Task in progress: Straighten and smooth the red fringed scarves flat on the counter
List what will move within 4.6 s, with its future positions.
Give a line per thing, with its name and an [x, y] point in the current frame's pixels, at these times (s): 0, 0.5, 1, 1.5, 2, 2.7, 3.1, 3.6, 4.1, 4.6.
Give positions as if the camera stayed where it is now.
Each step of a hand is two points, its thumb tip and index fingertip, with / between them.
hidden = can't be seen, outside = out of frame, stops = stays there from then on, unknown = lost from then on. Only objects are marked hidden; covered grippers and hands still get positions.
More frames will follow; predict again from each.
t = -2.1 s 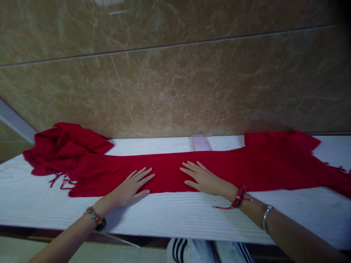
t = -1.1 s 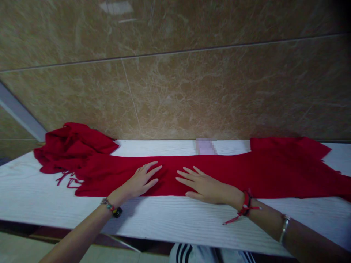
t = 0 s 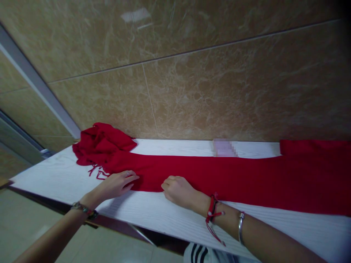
left hand: [132, 183]/[139, 179] [123, 181]/[136, 178] [115, 175]/[124, 174] [108, 182]/[116, 180] [105, 190]/[115, 187] [149, 184]/[153, 171] [162, 178]/[164, 166] [160, 179]/[163, 166] [158, 178]/[161, 166] [186, 174]/[188, 163]
right hand: [166, 193]/[166, 192] [165, 192]/[166, 193] [166, 186]/[166, 189] [166, 190]/[163, 192] [167, 195]/[165, 196] [173, 211]/[167, 189] [173, 209]/[167, 188] [191, 207]/[181, 185] [203, 206]/[192, 188] [221, 193]/[212, 178]

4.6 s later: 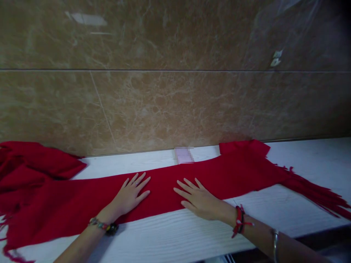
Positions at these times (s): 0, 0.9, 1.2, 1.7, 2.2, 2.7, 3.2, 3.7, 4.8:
long red fringed scarf: [167, 189] [167, 189] [167, 189] [167, 189] [175, 186] [177, 184] [180, 174] [227, 150] [232, 163]
left hand: [150, 191]/[152, 178] [164, 182]/[163, 170] [166, 182]/[164, 170] [173, 173]/[173, 164] [178, 164]/[178, 164] [179, 165]/[177, 165] [188, 152]/[185, 151] [233, 127]/[234, 123] [236, 146]/[231, 145]
right hand: [182, 203]/[174, 189] [210, 182]/[207, 170] [202, 190]/[199, 175] [195, 207]/[188, 200] [190, 210]/[185, 208] [191, 203]/[191, 207] [201, 191]/[200, 191] [284, 152]/[272, 150] [285, 165]/[276, 156]

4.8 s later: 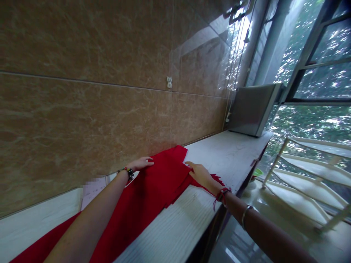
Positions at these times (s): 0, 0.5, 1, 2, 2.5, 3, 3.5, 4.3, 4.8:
long red fringed scarf: [162, 179] [163, 182] [162, 181] [155, 189] [155, 189] [153, 189] [154, 192] stops
left hand: [155, 164]/[155, 162] [156, 167]/[154, 165] [153, 170]/[152, 166] [147, 171]/[148, 167] [147, 172]/[148, 167] [145, 170]/[147, 167] [146, 175]/[144, 174] [139, 174]/[138, 167] [105, 255]/[111, 227]
right hand: [191, 170]/[185, 163] [193, 175]/[188, 171] [194, 172]/[187, 167] [175, 199]/[174, 200] [173, 200]/[172, 201] [165, 202]/[163, 199] [187, 170]/[186, 162] [182, 167]/[180, 159] [162, 174]/[161, 164]

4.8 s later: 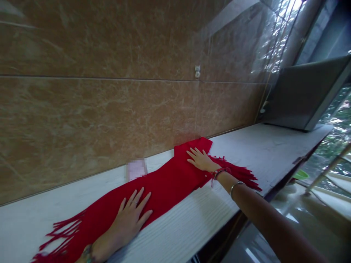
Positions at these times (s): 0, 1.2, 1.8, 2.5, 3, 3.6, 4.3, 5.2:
long red fringed scarf: [181, 178] [174, 184] [177, 184] [177, 182] [174, 184] [177, 184] [172, 185] [176, 184]
left hand: [150, 211]/[151, 194] [94, 208]/[94, 219] [97, 221]/[99, 221] [88, 217]/[88, 222] [81, 209]/[84, 214] [89, 210]/[90, 201] outside/[78, 251] [61, 237]/[66, 201]
right hand: [189, 160]/[187, 152] [124, 203]/[118, 191] [119, 209]/[119, 215] [124, 201]/[119, 204] [103, 204]/[102, 206] [107, 196]/[101, 192] [99, 232]/[95, 239] [115, 200]/[111, 200]

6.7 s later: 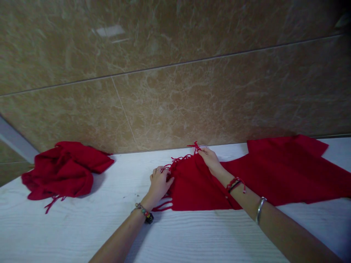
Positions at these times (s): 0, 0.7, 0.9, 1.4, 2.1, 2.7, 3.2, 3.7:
left hand: [172, 177]/[170, 175] [155, 167]/[157, 161] [161, 167]/[162, 167] [168, 174]/[167, 170] [169, 178]/[171, 177] [158, 182]/[166, 183] [167, 194]/[175, 195] [156, 192]/[162, 190]
right hand: [198, 151]/[195, 152] [197, 154]/[195, 155] [197, 154]/[195, 155] [196, 155]/[193, 156] [195, 156]/[192, 156] [195, 157]/[191, 157] [195, 158]/[191, 158] [192, 160]/[189, 160]

